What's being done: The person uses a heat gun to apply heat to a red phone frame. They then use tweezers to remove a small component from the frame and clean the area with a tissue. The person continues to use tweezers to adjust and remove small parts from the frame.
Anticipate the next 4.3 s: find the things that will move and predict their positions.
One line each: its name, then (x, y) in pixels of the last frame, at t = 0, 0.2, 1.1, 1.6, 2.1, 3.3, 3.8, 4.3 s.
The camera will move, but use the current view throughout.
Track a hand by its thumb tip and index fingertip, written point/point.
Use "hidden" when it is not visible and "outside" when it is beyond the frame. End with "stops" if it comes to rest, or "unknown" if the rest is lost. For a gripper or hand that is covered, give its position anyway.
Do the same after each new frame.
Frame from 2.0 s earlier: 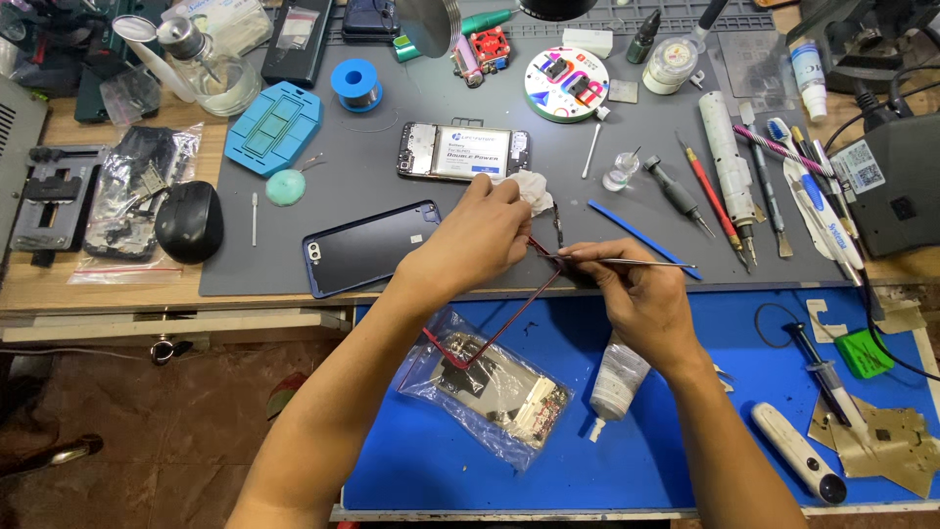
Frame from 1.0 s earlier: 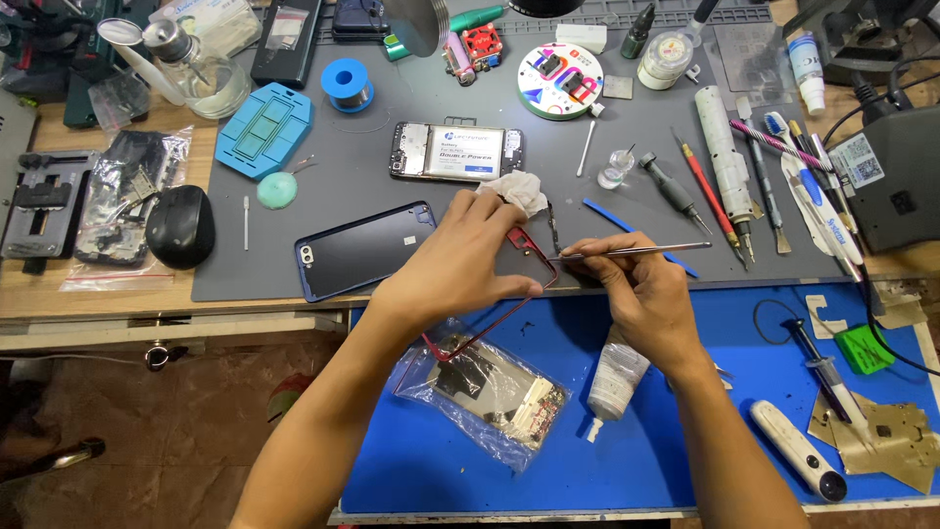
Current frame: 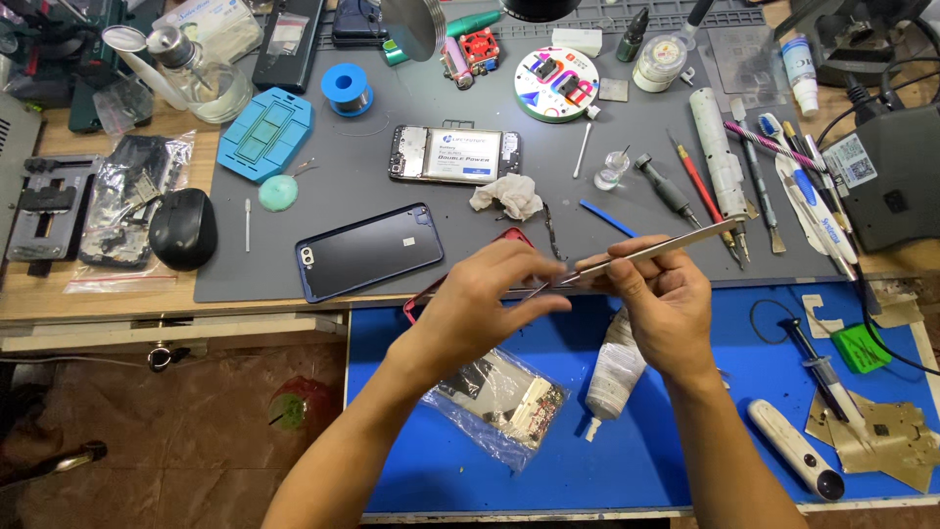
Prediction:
red phone frame: (482, 287) (482, 287) (482, 287) (465, 310) (488, 309) (496, 308) (487, 299) (490, 308)
metal tweezers: (646, 253) (657, 255) (558, 280) (563, 294) (526, 278) (519, 276) (531, 269) (505, 287)
left hand: (566, 295)/(561, 270) (554, 290)/(546, 292) (530, 360)/(528, 331) (537, 332)/(479, 246) (520, 311)/(485, 236) (515, 304)/(486, 235) stops
right hand: (616, 261)/(617, 249) (648, 253)/(641, 252) (555, 277)/(565, 282) (539, 291)/(538, 302) (517, 275)/(504, 261) (515, 269)/(513, 270) (522, 268)/(510, 258) (509, 273)/(501, 269)

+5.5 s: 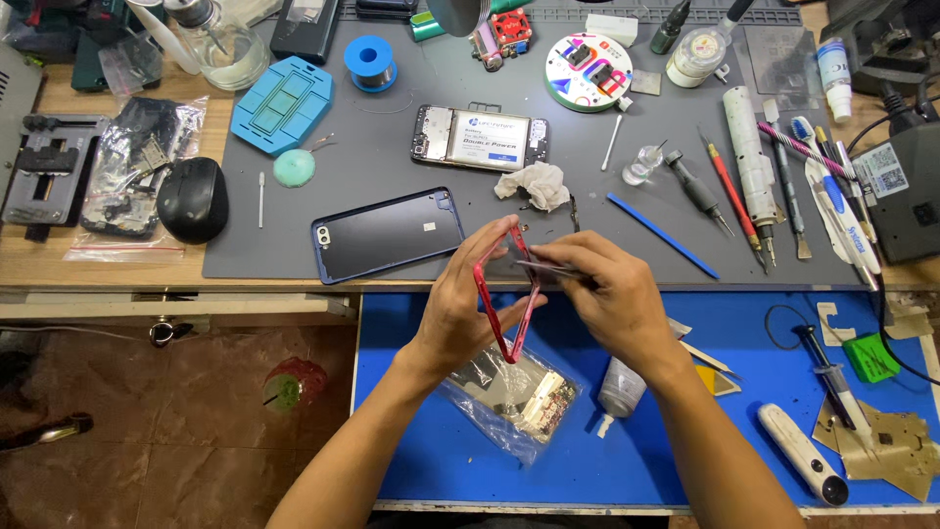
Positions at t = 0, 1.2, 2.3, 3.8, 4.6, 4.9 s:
red phone frame: (507, 292) (514, 308) (518, 314) (494, 335) (519, 354) (524, 352)
metal tweezers: (555, 270) (529, 288) (533, 288) (538, 314) (550, 331) (551, 322)
left hand: (543, 296)/(513, 224) (543, 297)/(519, 234) (542, 299)/(515, 238) (543, 311)/(505, 261) (546, 311)/(525, 289) (545, 306)/(528, 290)
right hand: (556, 270)/(534, 254) (545, 262)/(543, 260) (545, 278)/(532, 270) (557, 283)/(544, 278) (554, 287)/(534, 275) (551, 275)/(539, 272)

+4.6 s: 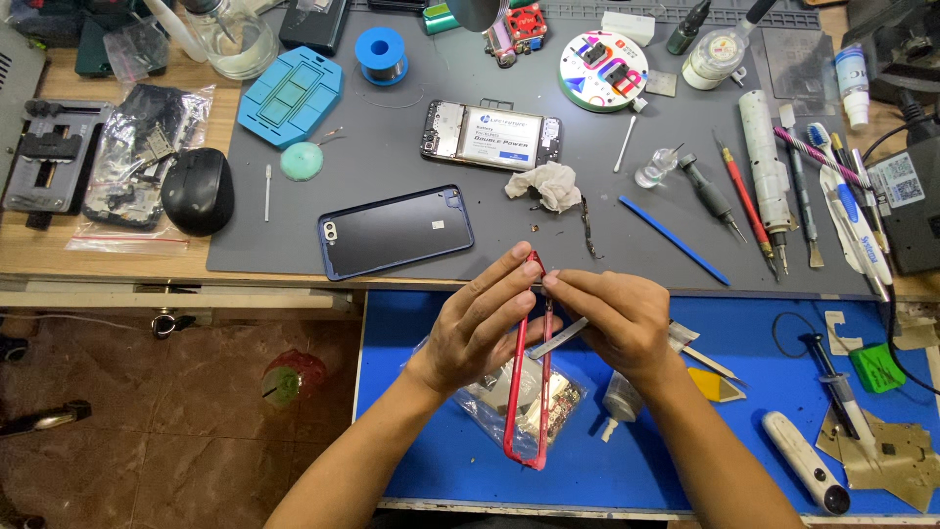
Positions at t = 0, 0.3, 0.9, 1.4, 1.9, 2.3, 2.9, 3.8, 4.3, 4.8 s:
red phone frame: (530, 360) (535, 358) (510, 360) (532, 360) (513, 361) (521, 368) (521, 361) (479, 302) (513, 318) (591, 287)
metal tweezers: (561, 336) (561, 327) (567, 349) (561, 343) (562, 335) (579, 345) (571, 334) (679, 262) (703, 261) (719, 219)
small dark phone component: hidden hidden hidden hidden hidden hidden hidden (591, 255) (616, 250) (647, 203)
left hand: (558, 317)/(539, 296) (557, 311)/(542, 296) (553, 320)/(518, 290) (554, 313)/(539, 299) (552, 317)/(524, 290) (552, 316)/(529, 301) (552, 313)/(533, 298) (553, 292)/(483, 233) (602, 316)/(514, 258) (623, 263)/(576, 224)
right hand: (565, 292)/(546, 279) (562, 279)/(551, 276) (565, 301)/(549, 289) (568, 296)/(546, 281) (556, 293)/(550, 285) (559, 287)/(560, 274) (559, 280)/(549, 282) (608, 261)/(585, 257) (623, 260)/(614, 239) (663, 220)/(661, 199)

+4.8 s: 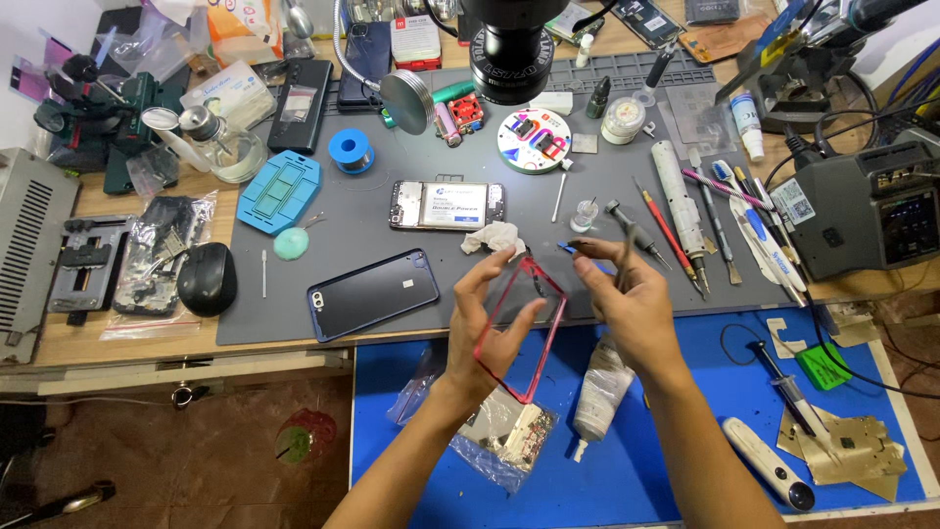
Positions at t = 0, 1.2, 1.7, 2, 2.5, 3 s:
red phone frame: (520, 326) (525, 306) stops
metal tweezers: (624, 257) (590, 296) (571, 280) (573, 270) (561, 275) (546, 275)
small dark phone component: (567, 250) (509, 277) (503, 273) (508, 273) (498, 275) (477, 271)
left hand: (547, 303)/(501, 276) (508, 286)/(509, 279) (490, 280)/(498, 280) (497, 285)/(503, 288) (489, 287)/(495, 274) (465, 272)/(476, 276)
right hand: (580, 263)/(579, 245) (524, 290)/(515, 273) (503, 282)/(505, 268) (514, 273)/(507, 283) (503, 275)/(504, 288) (489, 286)/(493, 285)

